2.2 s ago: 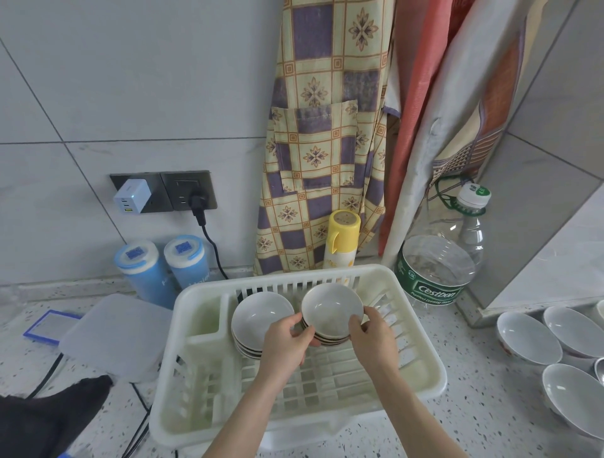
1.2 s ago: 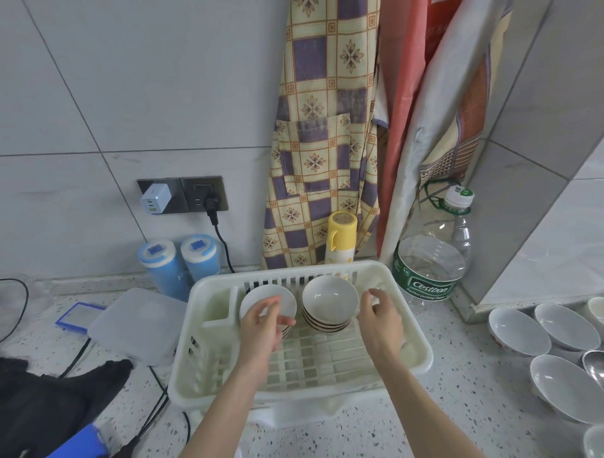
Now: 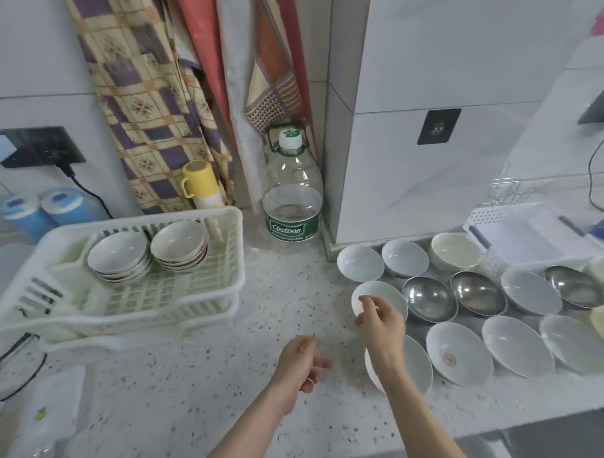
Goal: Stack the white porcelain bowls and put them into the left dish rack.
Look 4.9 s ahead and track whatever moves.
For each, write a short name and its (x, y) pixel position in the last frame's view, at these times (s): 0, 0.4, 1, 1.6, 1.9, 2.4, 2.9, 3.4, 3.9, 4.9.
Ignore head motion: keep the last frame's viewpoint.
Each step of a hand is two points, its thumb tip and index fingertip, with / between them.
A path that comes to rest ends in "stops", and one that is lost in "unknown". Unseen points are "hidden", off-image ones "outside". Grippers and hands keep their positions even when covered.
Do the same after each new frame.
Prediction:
white porcelain bowl: (404, 365) (393, 365) (383, 362) (360, 349) (331, 332) (186, 291) (70, 264) (100, 247) (96, 250) (99, 252)
white porcelain bowl with red emblem: (459, 353) (459, 353) (463, 354) (458, 358) (411, 344) (239, 283) (110, 263) (99, 281) (104, 291) (111, 291)
left hand: (318, 341)/(321, 340) (382, 377)/(374, 364) (369, 388)/(365, 365) (343, 378)/(344, 354) (305, 365)/(311, 341) (139, 332)/(147, 302) (29, 294)/(24, 273) (56, 270)/(55, 256) (57, 272)/(49, 258) (60, 271)/(50, 258)
right hand: (366, 299)/(355, 300) (449, 354)/(426, 362) (463, 376)/(446, 385) (456, 386)/(458, 380) (410, 376)/(415, 368) (261, 310)/(266, 300) (159, 270)/(169, 251) (159, 271)/(159, 288) (164, 279)/(166, 292) (163, 284)/(178, 274)

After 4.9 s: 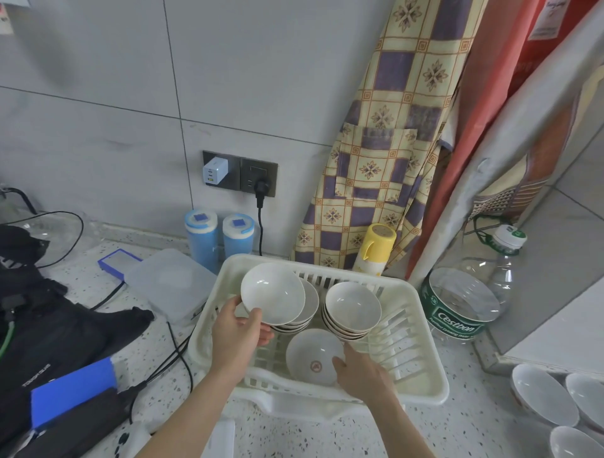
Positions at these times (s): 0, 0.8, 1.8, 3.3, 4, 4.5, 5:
white porcelain bowl: (273, 293) (288, 307) (315, 344) (318, 355) stops
white porcelain bowl with red emblem: (316, 357) (316, 370) (316, 370) hidden hidden hidden hidden
left hand: (255, 310)/(249, 293) (260, 322)/(266, 301) (292, 330)/(290, 324) (291, 356)/(289, 354) (283, 363)/(281, 365) (287, 346)/(282, 358) (287, 326)/(296, 322)
right hand: (336, 352)/(341, 341) (349, 342)/(345, 354) (348, 354)/(349, 369) (350, 358)/(344, 380) (348, 367)/(354, 379) (353, 350)/(354, 366) (363, 345)/(350, 337)

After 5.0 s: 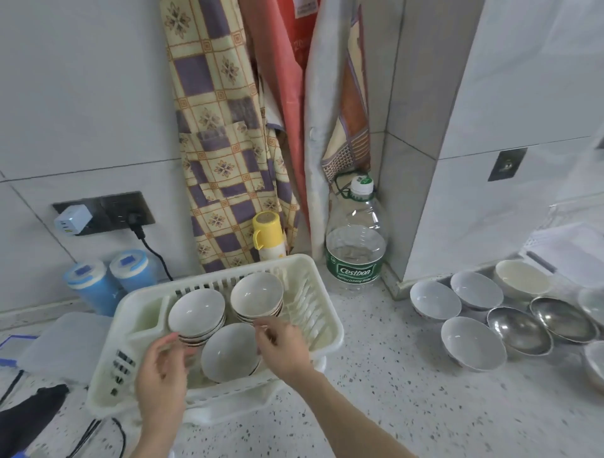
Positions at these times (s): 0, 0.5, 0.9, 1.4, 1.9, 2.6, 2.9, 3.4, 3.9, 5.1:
white porcelain bowl: (474, 343) (474, 343) (474, 343) (450, 349) (411, 341) (388, 326) (321, 315) (175, 327) (158, 320) (180, 318)
white porcelain bowl with bluish tint: (435, 299) (435, 299) (435, 299) (435, 299) (436, 300) (430, 291) (398, 279) (283, 293) (241, 315) (237, 350)
left hand: (180, 342)/(184, 334) (401, 343)/(410, 346) (464, 356)/(449, 357) (449, 375)/(448, 366) (415, 373)/(406, 358) (389, 359)/(380, 340) (321, 352)/(319, 338) (163, 366)/(172, 356) (146, 356)/(147, 342) (163, 347)/(161, 332)
right hand: (258, 328)/(249, 325) (437, 321)/(428, 312) (495, 312)/(485, 303) (499, 322)/(488, 319) (449, 318)/(445, 321) (455, 308)/(446, 309) (426, 294)/(416, 294) (310, 302)/(301, 307) (264, 320)/(261, 307) (255, 347)/(247, 336)

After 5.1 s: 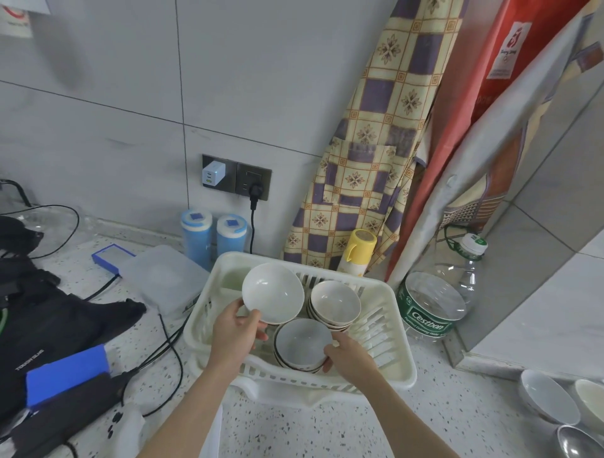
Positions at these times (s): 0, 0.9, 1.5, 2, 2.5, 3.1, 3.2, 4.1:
white porcelain bowl: (273, 293) (306, 336) (308, 338) (304, 337) (304, 337) (301, 336) (300, 337) (306, 339)
left hand: (256, 312)/(256, 298) (281, 331)/(281, 346) (279, 334)/(279, 346) (275, 331)/(273, 327) (275, 337)/(270, 345) (269, 340)/(268, 347) (270, 339)/(268, 347) (379, 336)/(392, 338)
right hand: (326, 349)/(317, 336) (326, 337)/(319, 341) (335, 349)/(330, 358) (327, 345)/(326, 329) (327, 340)/(325, 356) (319, 351)/(323, 367) (319, 351)/(323, 369) (480, 367)/(469, 361)

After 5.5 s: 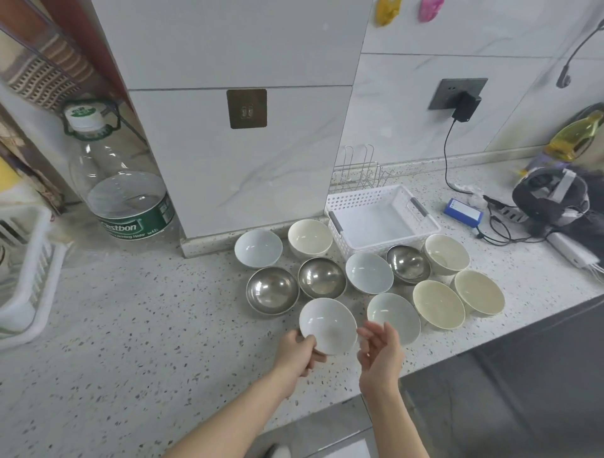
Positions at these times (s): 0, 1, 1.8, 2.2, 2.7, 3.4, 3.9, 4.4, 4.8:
white porcelain bowl: (327, 326) (247, 335) outside outside outside outside outside outside outside
white porcelain bowl with greenish tint: (394, 317) (371, 320) (122, 263) outside outside outside outside outside outside
left hand: (309, 345)/(313, 334) (247, 354)/(257, 340) outside outside outside outside outside outside outside
right hand: (382, 323)/(365, 324) (358, 345)/(367, 340) (115, 306)/(108, 302) outside outside outside/(11, 289) (10, 296)/(24, 289) (9, 295)/(25, 294) outside/(15, 297)

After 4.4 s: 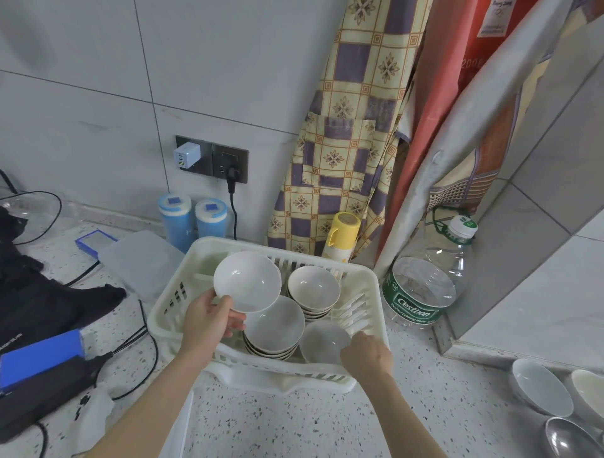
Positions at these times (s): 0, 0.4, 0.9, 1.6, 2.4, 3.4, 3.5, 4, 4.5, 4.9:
white porcelain bowl: (247, 281) (250, 284) (252, 287) (295, 296) (331, 331) (326, 338) (326, 337) (324, 337) (318, 337) (318, 337)
left hand: (225, 303)/(232, 291) (227, 304)/(237, 293) (230, 306)/(240, 300) (272, 312)/(280, 310) (319, 324)/(311, 309) (310, 346)/(302, 332) (311, 346)/(304, 332) (310, 348)/(311, 332) (465, 364)/(467, 374) (521, 382)/(519, 392)
right hand: (354, 346)/(353, 347) (355, 336)/(352, 348) (356, 337)/(351, 350) (362, 319)/(349, 331) (361, 338)/(357, 341) (357, 345)/(359, 331) (356, 344)/(359, 328) (357, 341)/(355, 333) (500, 387)/(492, 380) outside

